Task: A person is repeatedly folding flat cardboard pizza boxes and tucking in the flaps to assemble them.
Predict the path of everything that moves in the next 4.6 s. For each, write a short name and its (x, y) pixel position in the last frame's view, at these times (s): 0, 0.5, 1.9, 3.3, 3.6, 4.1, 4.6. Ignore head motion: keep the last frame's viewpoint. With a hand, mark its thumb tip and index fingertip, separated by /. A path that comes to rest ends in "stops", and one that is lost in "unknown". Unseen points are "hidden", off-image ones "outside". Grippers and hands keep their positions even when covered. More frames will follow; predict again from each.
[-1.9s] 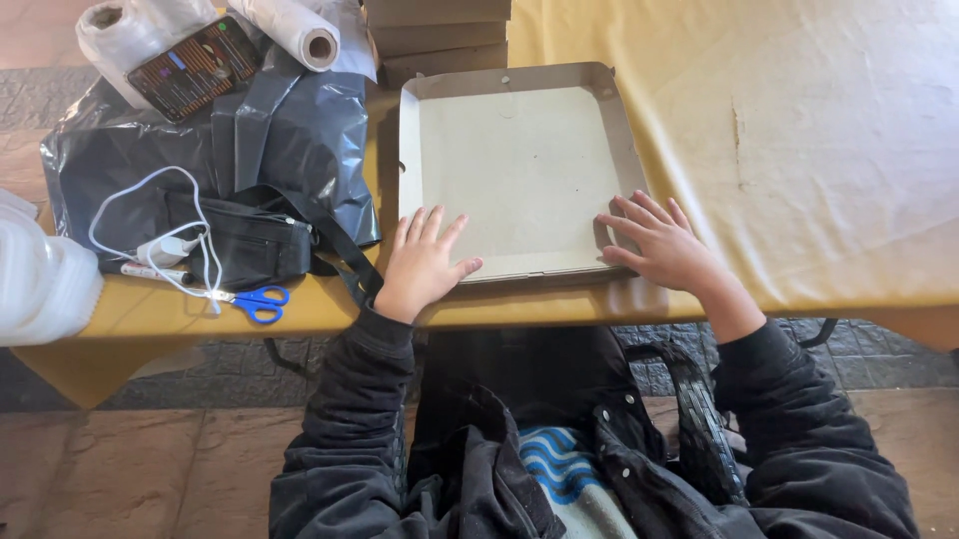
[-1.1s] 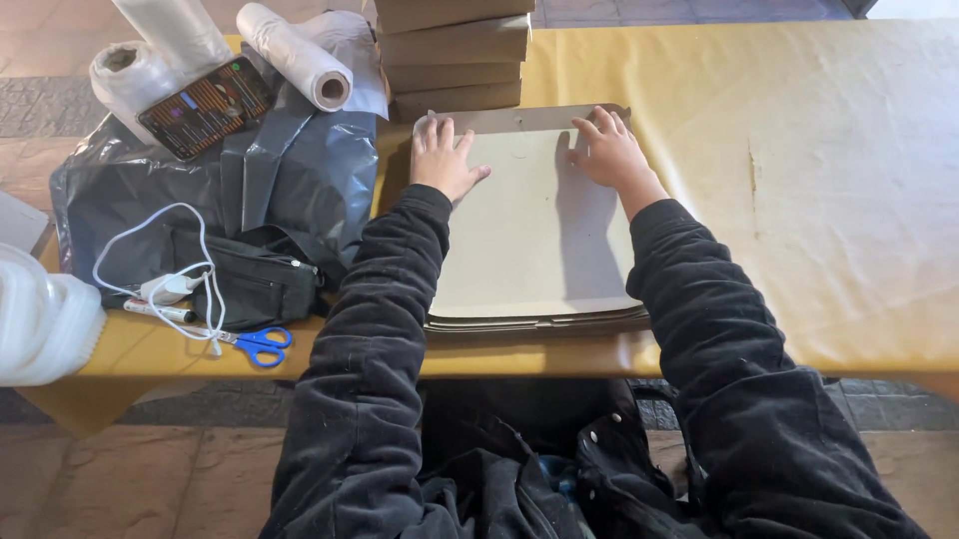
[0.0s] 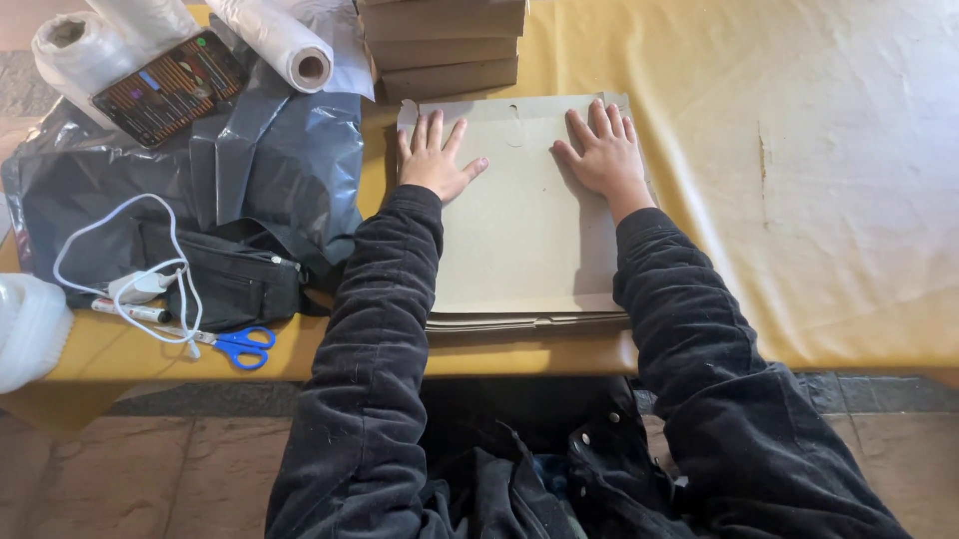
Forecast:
left hand: (485, 157)/(463, 122) (483, 154)/(463, 124) (482, 304)/(470, 256) (410, 361)/(505, 241) (564, 353)/(541, 279) (627, 401)/(595, 289) (553, 343)/(536, 287)
right hand: (553, 140)/(569, 111) (572, 135)/(577, 117) (609, 294)/(605, 260) (783, 348)/(660, 235) (578, 341)/(568, 291) (632, 380)/(637, 303) (565, 339)/(572, 284)

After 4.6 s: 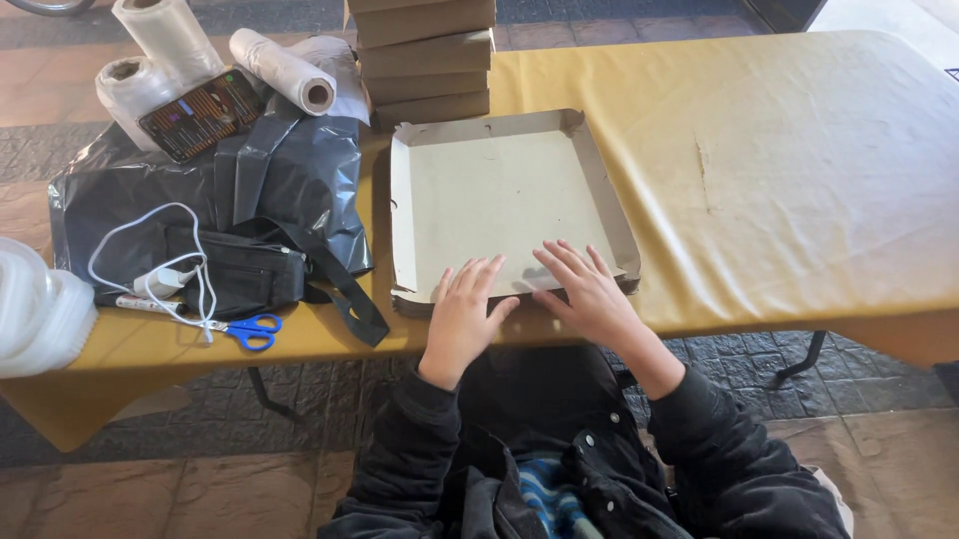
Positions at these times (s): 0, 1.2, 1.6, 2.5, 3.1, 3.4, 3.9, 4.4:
left hand: (521, 302)/(504, 256) (513, 293)/(503, 279) (509, 279)/(505, 279) (489, 281)/(489, 276) (441, 286)/(442, 287) (443, 287)/(443, 288) (408, 289)/(410, 288) (401, 289)/(407, 289)
right hand: (531, 298)/(534, 251) (635, 246)/(634, 230) (637, 255)/(633, 243) (627, 258)/(630, 246) (620, 252)/(626, 246) (614, 260)/(618, 250) (615, 257)/(616, 245) (622, 235)/(617, 227)

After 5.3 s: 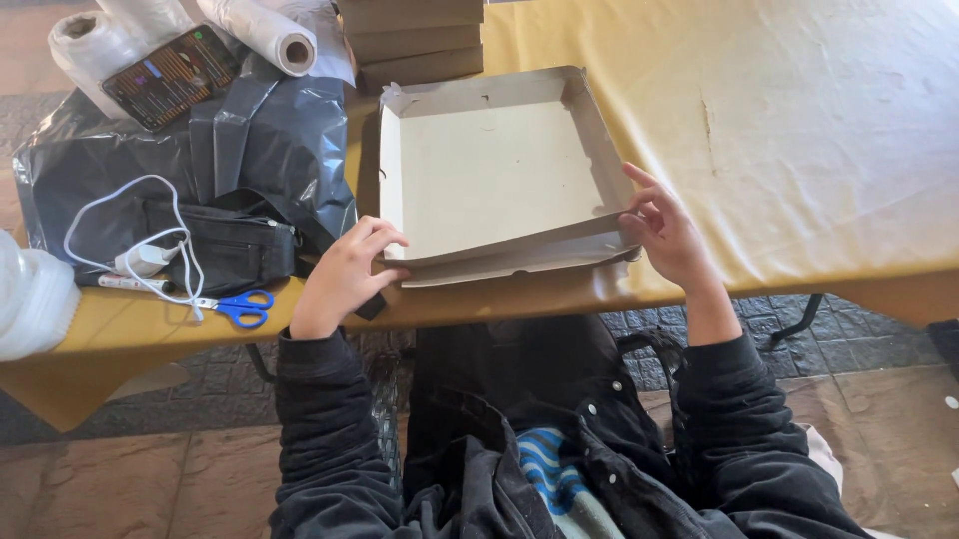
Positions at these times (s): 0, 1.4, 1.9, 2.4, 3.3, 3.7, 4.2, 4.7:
brown cardboard pizza box tray: (499, 168) (516, 164) (511, 163) (514, 170) (532, 185) (534, 189) (531, 184) (524, 179)
left hand: (411, 276)/(405, 250) (428, 239)/(412, 208) (431, 231)/(402, 204) (427, 242)/(401, 243) (397, 289)/(407, 239) (489, 304)/(487, 293) (542, 303)/(540, 293) (539, 288)/(545, 273)
right hand: (624, 216)/(631, 212) (677, 184)/(683, 183) (671, 187)/(678, 187) (668, 189)/(680, 187) (693, 186)/(703, 182) (676, 188)/(692, 173) (674, 187)/(693, 164) (549, 314)/(538, 298)

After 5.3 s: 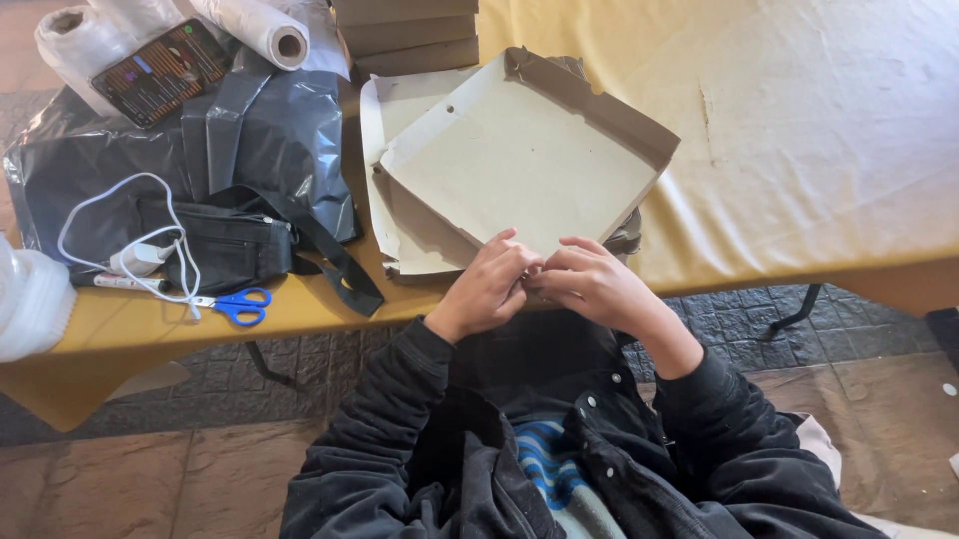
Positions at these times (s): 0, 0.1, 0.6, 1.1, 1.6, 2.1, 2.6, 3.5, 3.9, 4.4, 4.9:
left hand: (526, 282)/(542, 266) (521, 279)/(540, 263) (523, 266)/(522, 257) (487, 251)/(487, 240) (451, 243)/(446, 242) (461, 259)/(461, 258) (514, 301)/(518, 295) (520, 296)/(526, 298) (520, 292)/(528, 292) (521, 286)/(533, 287) (508, 273)/(540, 261)
right hand: (536, 297)/(537, 286) (534, 294)/(533, 281) (547, 299)/(545, 285) (550, 292)/(552, 276) (615, 264)/(605, 249) (647, 228)/(648, 211) (620, 231)/(619, 196) (532, 314)/(538, 314) (533, 314)/(532, 315) (532, 322)/(529, 321) (531, 298)/(523, 288)

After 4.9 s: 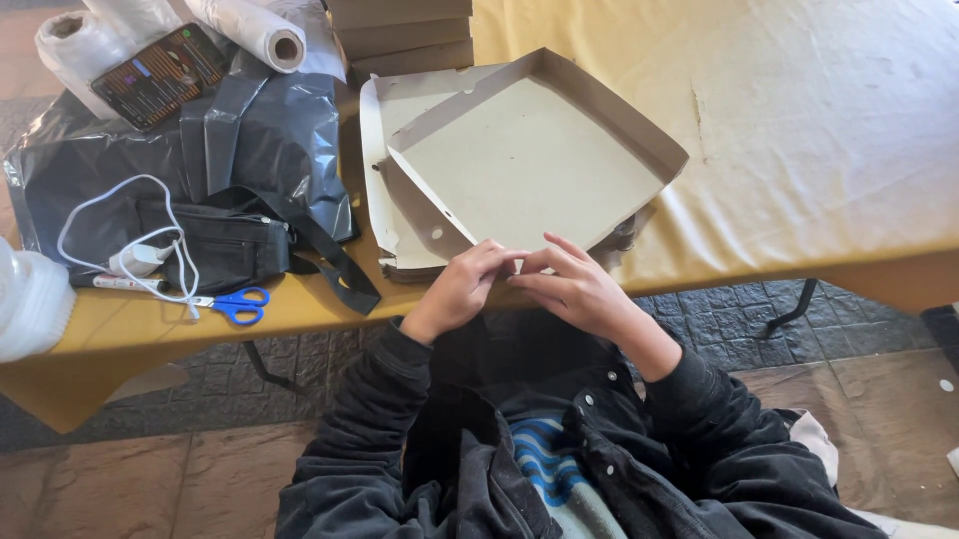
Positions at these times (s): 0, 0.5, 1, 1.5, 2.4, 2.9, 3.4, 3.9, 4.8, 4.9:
left hand: (500, 266)/(531, 254) (466, 250)/(486, 248) (485, 267)/(506, 264) (452, 253)/(451, 247) (524, 297)/(539, 291) (539, 295)/(554, 292) (515, 292)/(515, 278) (511, 286)/(513, 283) (513, 272)/(525, 270) (512, 273)/(527, 270)
right hand: (522, 290)/(515, 280) (521, 289)/(514, 282) (518, 304)/(514, 271) (588, 285)/(576, 272) (637, 222)/(626, 206) (551, 291)/(546, 279) (521, 302)/(532, 298) (527, 309)/(544, 311) (520, 295)/(520, 284) (521, 290)/(525, 280)

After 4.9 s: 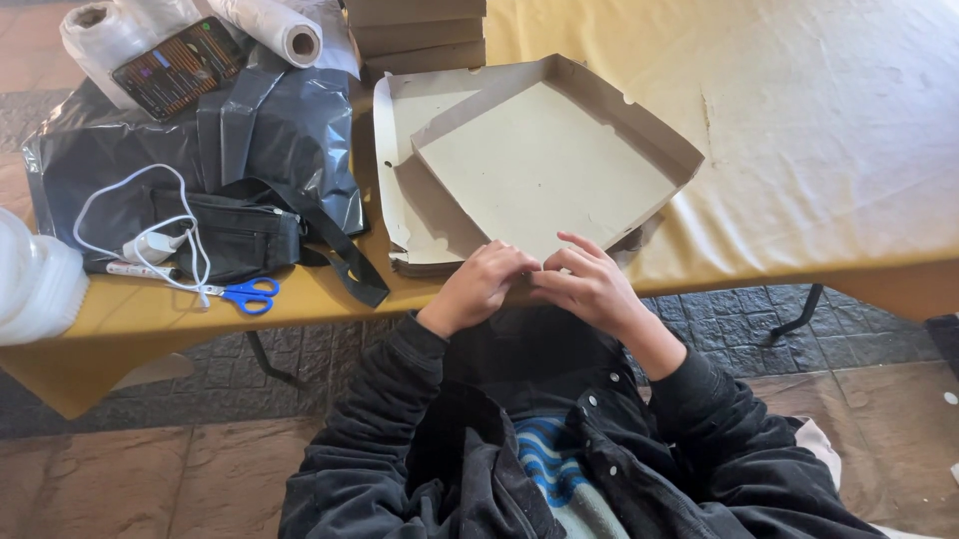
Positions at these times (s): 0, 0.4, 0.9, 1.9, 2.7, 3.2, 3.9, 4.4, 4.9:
brown cardboard pizza box tray: (550, 171) (553, 169) (547, 165) (772, 135) (793, 153) (785, 153) stops
brown cardboard pizza box tray: (502, 166) (502, 166) (502, 166) (502, 166) (502, 166) (502, 166) (502, 166) (491, 160) (488, 152)
left hand: (521, 272)/(537, 269) (532, 291)/(540, 265) (535, 279)/(520, 265) (713, 245)/(701, 232) (729, 250)/(743, 225) (581, 255)/(582, 235) (492, 251)/(494, 243) (482, 254)/(483, 245) (463, 243)/(475, 232)
right hand: (531, 289)/(535, 279) (534, 283)/(534, 267) (649, 233)/(664, 183) (906, 205)/outside (817, 215)/(863, 198) (678, 191)/(692, 167) (619, 199)/(620, 184) stops

